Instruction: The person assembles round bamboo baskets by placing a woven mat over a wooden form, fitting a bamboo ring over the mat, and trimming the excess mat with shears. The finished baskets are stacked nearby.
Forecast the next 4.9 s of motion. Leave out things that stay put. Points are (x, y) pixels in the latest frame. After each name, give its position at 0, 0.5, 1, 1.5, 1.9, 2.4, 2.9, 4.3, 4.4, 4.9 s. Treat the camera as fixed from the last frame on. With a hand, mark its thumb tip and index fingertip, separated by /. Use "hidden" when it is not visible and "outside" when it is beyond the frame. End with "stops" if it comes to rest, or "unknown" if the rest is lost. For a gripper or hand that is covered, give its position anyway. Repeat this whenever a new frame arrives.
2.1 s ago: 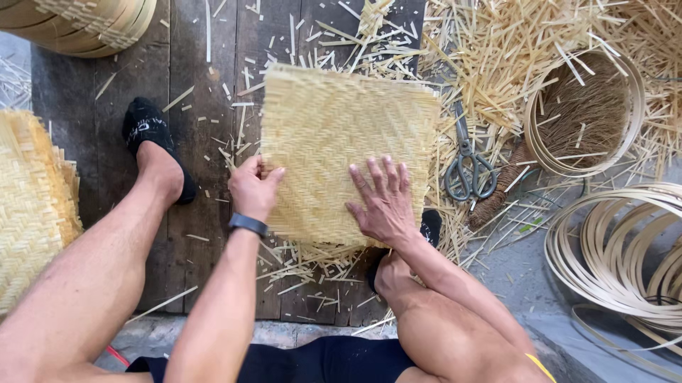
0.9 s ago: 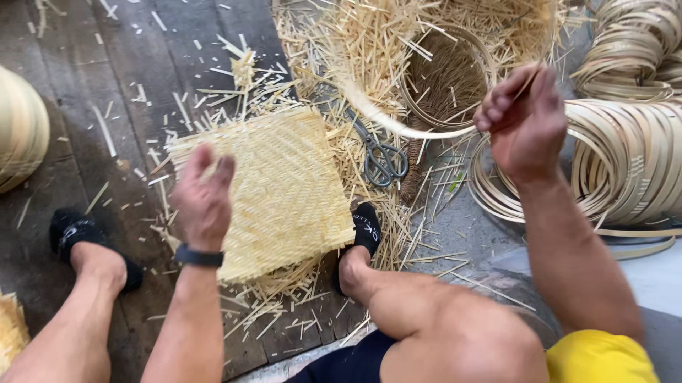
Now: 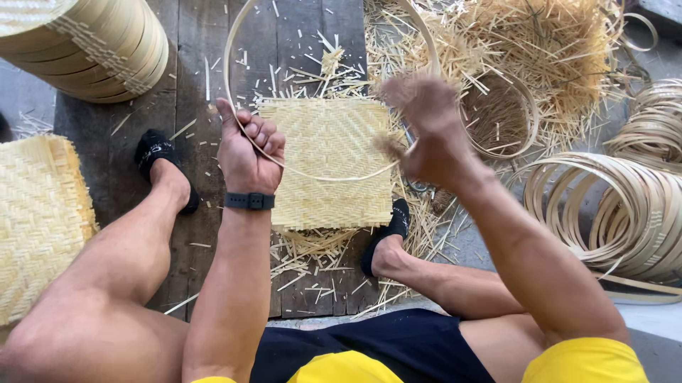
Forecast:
square woven bamboo mat: (325, 163) (325, 163) (325, 163) (325, 163) (325, 163) (325, 163) (325, 163) (325, 163) (325, 163) (317, 147)
thin bamboo ring: (331, 74) (380, 219) (409, 225) (332, 83) (341, 147) (322, 152) (316, 167) (315, 172) (313, 168) (316, 156)
left hand: (215, 106)/(244, 123) (329, 82)/(344, 149) (320, 105)/(334, 166) (214, 93)/(241, 110) (239, 99)/(244, 132) (249, 159)/(253, 146) (258, 180)/(254, 170) (263, 175)/(255, 170) (276, 149)/(267, 139) (312, 109)/(312, 105)
right hand: (377, 141)/(382, 104) (348, 152)/(374, 119) (335, 163)/(382, 158) (464, 87)/(427, 96) (448, 102)/(428, 118) (387, 152)/(390, 145) (375, 170)/(376, 162) (367, 178)/(372, 165) (342, 197)/(350, 159) (304, 226)/(297, 188)

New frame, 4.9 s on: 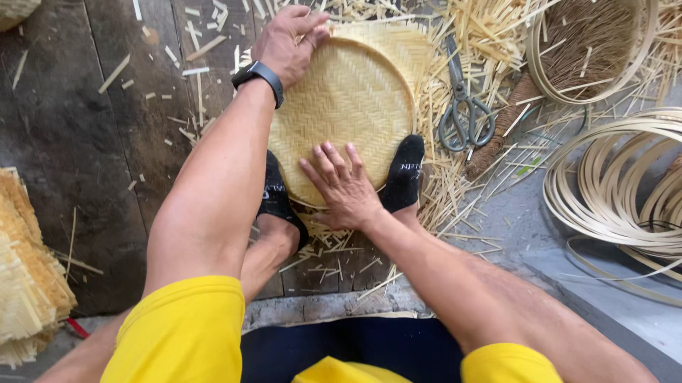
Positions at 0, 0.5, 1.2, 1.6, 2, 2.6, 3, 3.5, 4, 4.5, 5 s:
square woven bamboo mat: (336, 115) (338, 132) (335, 127) (335, 153) (356, 159) (335, 124) (352, 126) (348, 141) (352, 144) (339, 125) (337, 129)
thin bamboo ring: (332, 122) (338, 136) (335, 133) (335, 156) (356, 161) (335, 124) (353, 129) (348, 143) (352, 145) (337, 125) (336, 131)
round wooden form: hidden hidden hidden hidden hidden hidden (347, 130) (341, 144) (342, 146) (327, 128) (328, 133)
metal shears: (461, 101) (461, 101) (461, 101) (461, 101) (461, 101) (461, 101) (461, 101) (461, 101) (460, 102) (465, 160) (442, 133)
left hand: (326, 28)/(326, 17) (324, 43)/(317, 63) (275, 54)/(268, 94) (272, 82)/(261, 90) (228, 112)/(228, 125) (222, 109)/(247, 113) (260, 101)/(272, 104) (318, 161)/(278, 121) (369, 135)/(317, 99) (368, 148)/(356, 97) (366, 154)/(357, 102)
right hand: (315, 200)/(305, 153) (357, 49)/(361, 66) (319, 182)/(318, 145) (304, 228)/(292, 193) (475, 136)/(496, 110) (432, 96)/(408, 105) (435, 110)/(412, 114) (356, 139)/(355, 88) (451, 124)/(468, 110) (463, 178)/(466, 176) (446, 153)/(464, 155)

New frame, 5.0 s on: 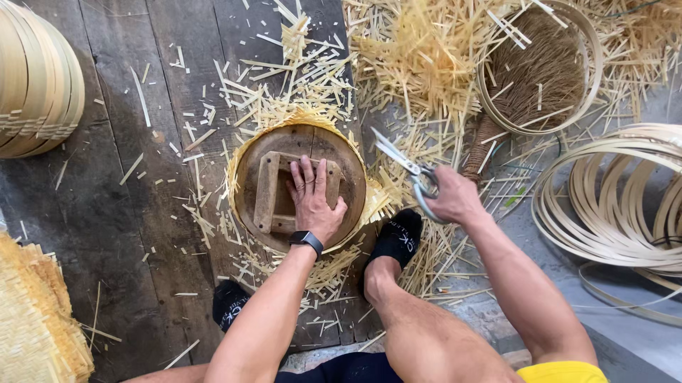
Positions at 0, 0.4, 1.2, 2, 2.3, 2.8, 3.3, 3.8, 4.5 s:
square woven bamboo mat: (300, 185) (302, 189) (301, 195) (300, 200) (299, 202) (302, 206) (299, 206) (295, 210) (301, 210)
thin bamboo ring: (299, 186) (301, 190) (300, 195) (300, 200) (299, 202) (302, 205) (299, 205) (295, 210) (305, 210)
round wooden form: (299, 186) (301, 190) (300, 194) (300, 199) (299, 201) (301, 204) (299, 202) (295, 208) (306, 210)
metal shears: (410, 170) (381, 163) (387, 168) (382, 161) (366, 155) (377, 166) (381, 159) (375, 162) (358, 158)
left hand: (339, 199)/(320, 157) (338, 210)/(327, 163) (333, 223)/(334, 176) (347, 213)/(307, 176) (343, 223)/(310, 182) (343, 229)/(313, 182) (330, 245)/(316, 190) (316, 245)/(306, 197) (349, 226)/(314, 174)
right hand: (417, 188)/(436, 187) (392, 177)/(409, 158) (394, 184)/(414, 162) (389, 166)/(404, 153) (390, 160)/(394, 153) (395, 172)/(402, 169) (391, 165)/(407, 162) (389, 164)/(398, 159) (381, 173)/(389, 156)

